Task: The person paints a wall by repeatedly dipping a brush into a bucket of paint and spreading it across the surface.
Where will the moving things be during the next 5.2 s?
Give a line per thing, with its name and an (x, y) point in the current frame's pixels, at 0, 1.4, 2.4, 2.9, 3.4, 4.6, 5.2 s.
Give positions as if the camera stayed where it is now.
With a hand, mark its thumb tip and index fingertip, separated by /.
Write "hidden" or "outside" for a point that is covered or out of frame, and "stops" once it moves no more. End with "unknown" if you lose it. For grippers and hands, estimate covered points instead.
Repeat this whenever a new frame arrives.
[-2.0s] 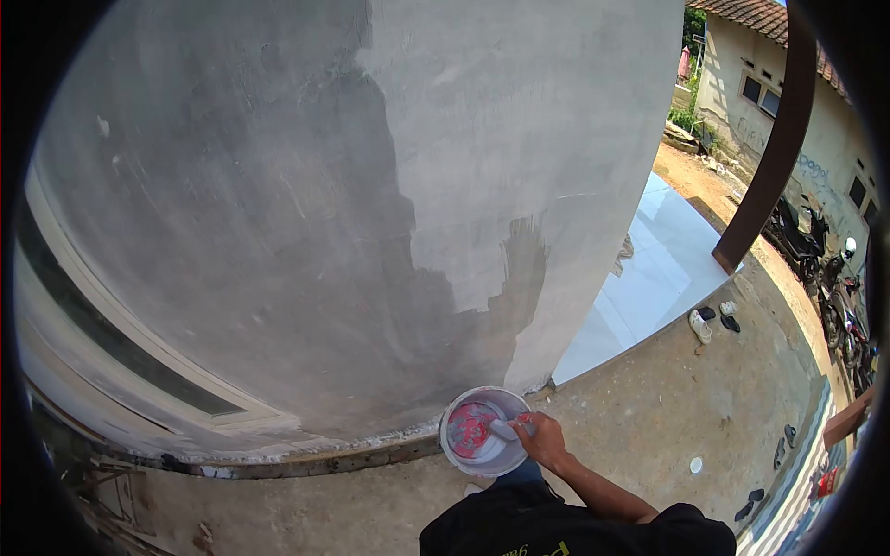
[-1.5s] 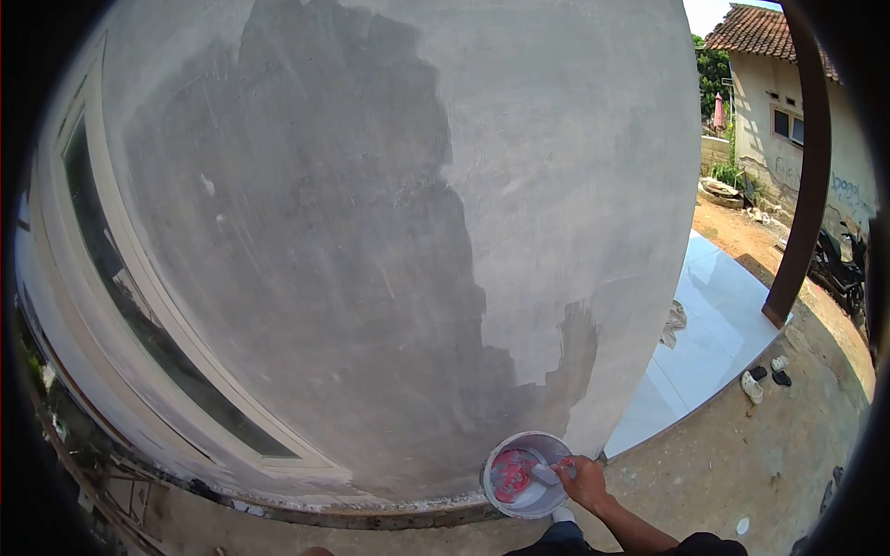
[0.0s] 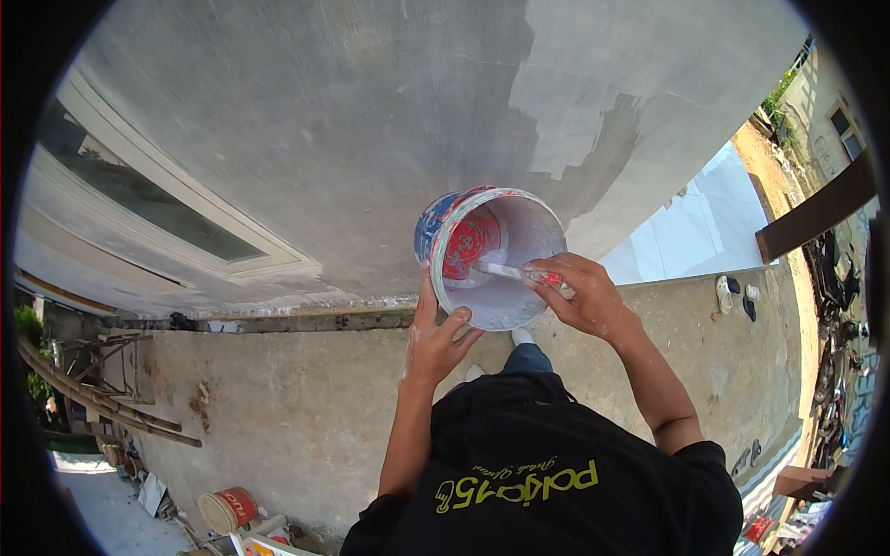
plastic paint bucket: (489, 257) (522, 269) (514, 277) (527, 284) (531, 294) (535, 291) (501, 297)
white paintbrush with red handle: (517, 274) (537, 287) (544, 287) (550, 297) (551, 304) (558, 301) (538, 307)
left hand: (481, 325)/(465, 316) (504, 333)/(488, 312) (501, 340)/(483, 317) (457, 429)/(455, 282) unknown
right hand: (532, 289)/(532, 269) (553, 303)/(561, 286) (556, 286)/(568, 275) (564, 288)/(571, 285) (568, 297)/(574, 294) (573, 294)/(579, 289) (543, 318)/(546, 302)

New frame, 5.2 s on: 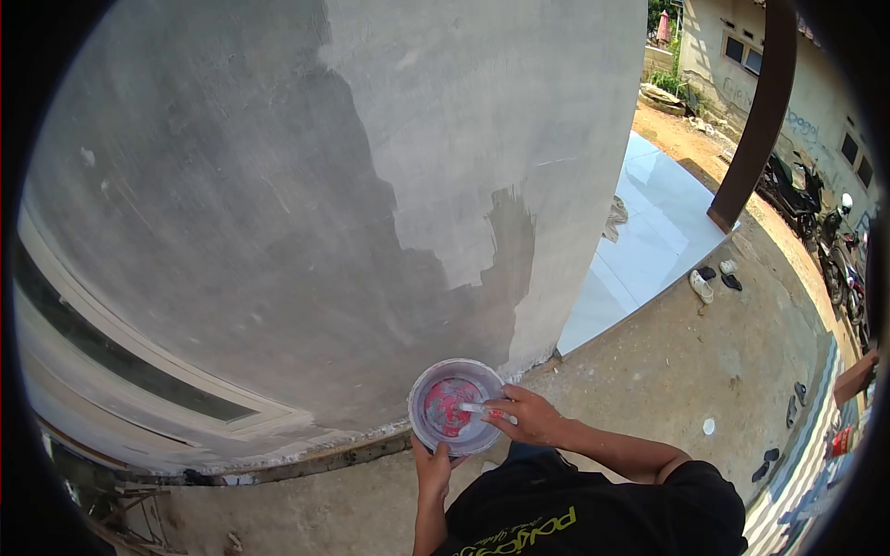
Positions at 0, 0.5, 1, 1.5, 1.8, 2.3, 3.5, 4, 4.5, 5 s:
plastic paint bucket: (458, 407) (448, 412) (412, 436) (414, 529) (419, 536) (409, 527) stops
white paintbrush with red handle: (483, 410) (482, 388) (465, 248) (451, 157) (462, 307) (457, 185) (493, 260) (505, 205) (497, 301) (511, 183)
left hand: (446, 444)/(426, 421) (439, 451)/(419, 429) (409, 463)/(395, 450) (417, 536)/(416, 541) (421, 544)/(425, 547) (414, 540)/(417, 544) (429, 536)/(413, 536) (435, 533)/(418, 529) (433, 528)/(420, 528) (426, 531)/(418, 533)
right hand: (489, 417)/(489, 403) (496, 397)/(490, 380) (479, 260)/(473, 241) (472, 204)/(459, 184) (478, 332)/(467, 332) (480, 243)/(472, 231) (513, 306)/(502, 304) (522, 242)/(516, 230) (511, 328)/(502, 326) (530, 235)/(527, 226)

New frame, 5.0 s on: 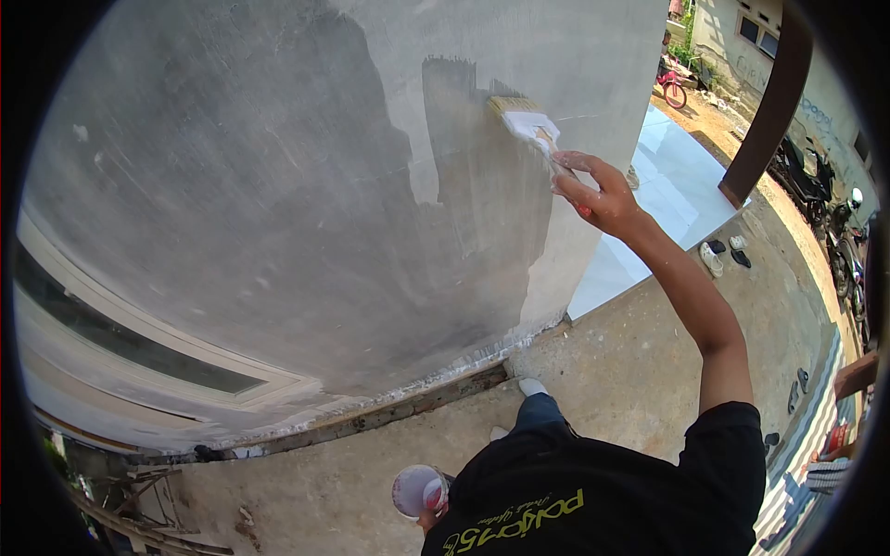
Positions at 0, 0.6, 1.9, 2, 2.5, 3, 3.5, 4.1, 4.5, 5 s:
plastic paint bucket: (421, 492) (419, 485) (420, 483) (419, 481) (416, 456) (416, 444) (418, 436) stops
white paintbrush with red handle: (538, 133) (516, 234) (469, 190) (473, 232) (417, 122) (405, 145) (440, 251) (386, 7) (374, 45) (389, 126)
left hand: (436, 500)/(428, 502) (426, 497)/(424, 498) (425, 496)/(424, 496) (424, 496)/(421, 496) (412, 471)/(405, 465) (417, 467)/(403, 457) (417, 461)/(403, 452) stops
right hand: (557, 189)/(555, 178) (530, 266)/(520, 255) (494, 238)/(482, 238) (494, 270)/(483, 270) (437, 182)/(427, 179) (425, 178)/(413, 166) (455, 279)/(447, 280) (414, 54)/(390, 60) (381, 51)/(366, 32) (418, 185)/(405, 189)

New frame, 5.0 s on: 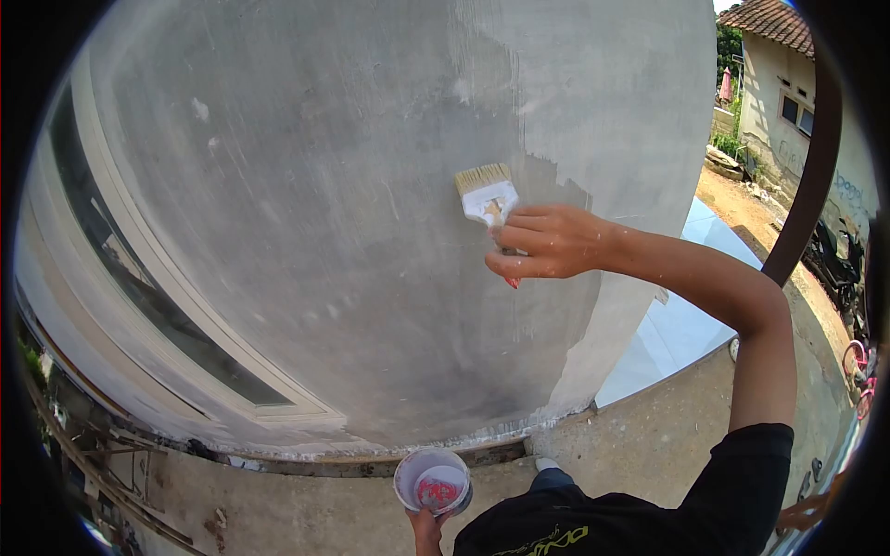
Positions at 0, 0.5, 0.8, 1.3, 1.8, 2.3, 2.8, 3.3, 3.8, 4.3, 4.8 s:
white paintbrush with red handle: (492, 207) (459, 10) (478, 245) (529, 46) (554, 132) (553, 250) (595, 65) (572, 165) (547, 228) (545, 151) (585, 19)
right hand: (506, 258)/(498, 259) (473, 51)/(460, 32) (483, 292)/(482, 286) (542, 76)/(540, 57) (569, 139)/(563, 121) (561, 282)/(561, 274) (601, 101)/(606, 88) (586, 187)/(584, 168) (557, 260)/(555, 251) (546, 202)/(549, 195) (594, 44)/(597, 26)

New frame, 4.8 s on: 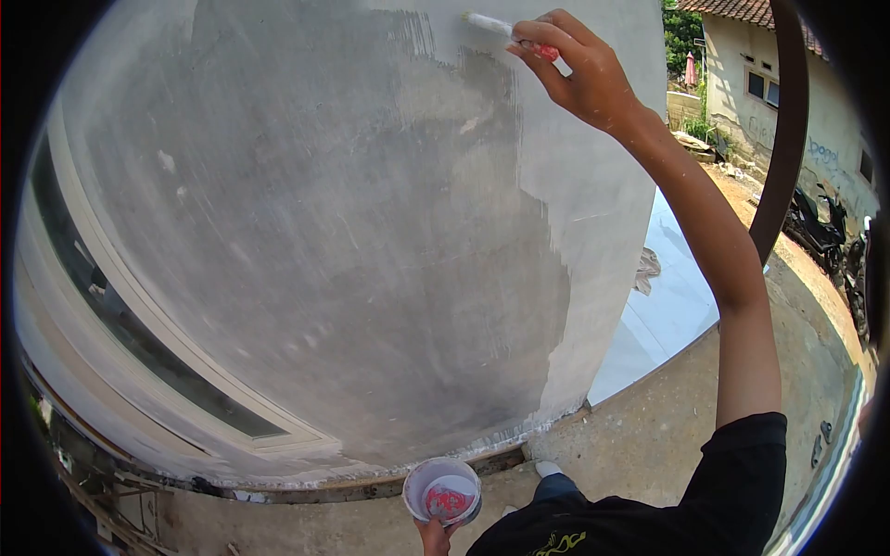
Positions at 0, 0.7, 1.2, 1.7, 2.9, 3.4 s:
white paintbrush with red handle: (503, 32) (558, 96) (551, 211) (544, 247) (546, 145) (504, 181)
right hand: (516, 56)/(515, 37) (569, 124)/(570, 103) (564, 236)/(559, 228) (553, 288)/(552, 283) (564, 155)/(561, 135) (520, 189)/(513, 171)

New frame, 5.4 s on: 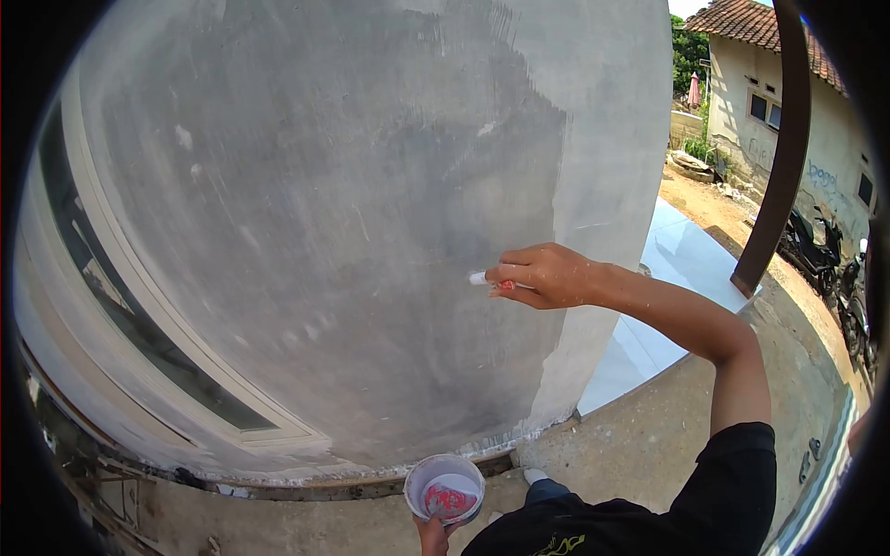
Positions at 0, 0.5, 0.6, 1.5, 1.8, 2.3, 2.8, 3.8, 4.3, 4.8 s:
plastic paint bucket: hidden (457, 452) (466, 441) (510, 411) (517, 410) (535, 404) (532, 408) (487, 439) (496, 439) (496, 439)
white paintbrush with red handle: (489, 279) (517, 390) (524, 403) (518, 418) (549, 387) (577, 389) (619, 255) (608, 220) (586, 260) (608, 159)
right hand: (496, 295)/(495, 282) (540, 370)/(537, 369) (546, 387)/(542, 386) (531, 427)/(521, 415) (568, 382)/(562, 378) (598, 386)/(593, 381) (638, 273)/(635, 254) (619, 241)/(615, 226) (597, 298)/(598, 291) (615, 206)/(617, 197)

